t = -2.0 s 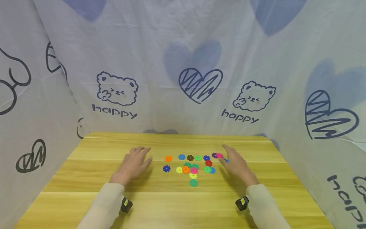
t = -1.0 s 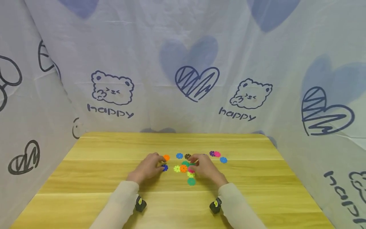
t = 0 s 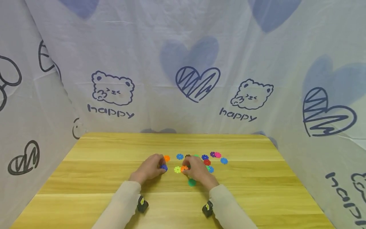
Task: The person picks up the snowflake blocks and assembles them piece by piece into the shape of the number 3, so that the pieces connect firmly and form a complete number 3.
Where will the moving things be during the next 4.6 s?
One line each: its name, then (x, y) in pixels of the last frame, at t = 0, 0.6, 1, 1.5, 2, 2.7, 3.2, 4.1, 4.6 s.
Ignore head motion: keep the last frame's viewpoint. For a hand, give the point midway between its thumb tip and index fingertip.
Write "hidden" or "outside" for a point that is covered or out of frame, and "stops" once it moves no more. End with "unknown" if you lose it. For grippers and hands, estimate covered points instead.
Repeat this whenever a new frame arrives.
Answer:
dark blue snowflake block: (165, 168) (166, 168) (166, 167) (168, 170) (171, 173) (177, 176) stops
orange snowflake block: (184, 169) (184, 170) (184, 171) (185, 170) (185, 172) (184, 176) (185, 178) (184, 180) (184, 176)
left hand: (165, 166) (167, 165) (166, 165) (167, 167) (172, 170) (178, 174) stops

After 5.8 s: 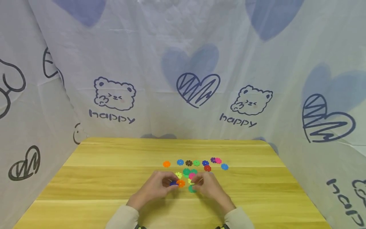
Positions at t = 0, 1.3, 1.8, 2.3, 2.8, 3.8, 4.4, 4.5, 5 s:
teal green snowflake block: (192, 189) (194, 187) (193, 183) (190, 182) (187, 183) (187, 183) (185, 182) (184, 182) (183, 178)
right hand: (190, 183) (190, 185) (190, 177) (187, 176) (185, 176) (185, 177) (182, 176) (182, 176) (181, 173)

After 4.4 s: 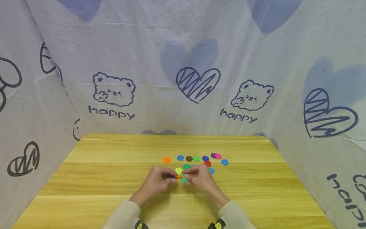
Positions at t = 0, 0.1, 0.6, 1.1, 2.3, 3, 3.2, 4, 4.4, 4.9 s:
dark blue snowflake block: (171, 176) (170, 176) (169, 174) (170, 174) (165, 176) (166, 177) (166, 177) (164, 176) stops
orange snowflake block: (178, 177) (178, 177) (176, 174) (177, 175) (173, 175) (173, 176) (174, 176) (172, 176) stops
right hand: (182, 172) (182, 171) (181, 169) (182, 170) (190, 169) (189, 168) (189, 168) (190, 167) (186, 168) (185, 168)

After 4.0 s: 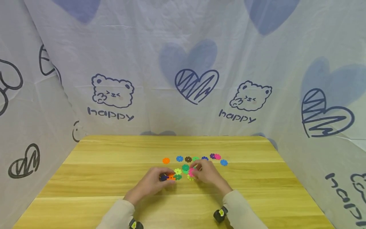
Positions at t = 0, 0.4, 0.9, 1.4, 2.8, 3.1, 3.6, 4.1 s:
pink snowflake block: (192, 172) (188, 173) (186, 174) (185, 175) (185, 174) stops
right hand: (189, 168) (185, 169) (184, 169) (183, 170) stops

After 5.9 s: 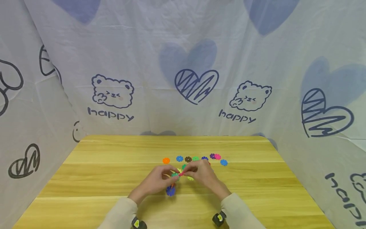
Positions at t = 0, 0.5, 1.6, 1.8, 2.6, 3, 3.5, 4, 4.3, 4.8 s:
dark blue snowflake block: (170, 191) (170, 191) (170, 194) (169, 194) (167, 196) (167, 195) (165, 196) (168, 194) (169, 195) (173, 198)
teal green snowflake block: (175, 175) (173, 175) (174, 178) (173, 178) (174, 182) (174, 182) (173, 184) (175, 182) (173, 181) (174, 184)
pink snowflake block: (182, 174) (179, 173) (179, 176) (179, 176) (179, 179) stops
yellow snowflake block: (190, 178) (190, 178) (191, 178) (191, 178) (193, 182) (187, 178) (184, 180) (185, 176) (182, 172) (182, 174)
right hand: (181, 171) (188, 171) (188, 175) (188, 176) (189, 176) (184, 172) (181, 173) (182, 169) stops

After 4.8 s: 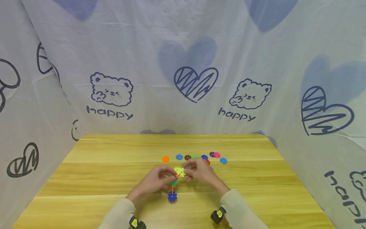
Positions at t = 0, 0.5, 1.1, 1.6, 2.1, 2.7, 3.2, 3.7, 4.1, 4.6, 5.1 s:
teal green snowflake block: (174, 183) (172, 185) (172, 186) (168, 186) (167, 185) (167, 185) (169, 185) (169, 183) (171, 179) stops
yellow snowflake block: (181, 172) (180, 173) (180, 173) (176, 173) (174, 174) (175, 174) (176, 173) (177, 170) (178, 167) stops
light green snowflake block: hidden hidden hidden (205, 170) (205, 170) (205, 170) (195, 171) (187, 169) (186, 166) stops
left hand: (176, 173) (177, 172) (177, 171) (174, 171) (173, 171) (173, 170) (174, 170) (175, 168) (176, 164) stops
right hand: (182, 167) (181, 169) (183, 168) (197, 160) (203, 164) (203, 166) (194, 165) (187, 166) (185, 162) stops

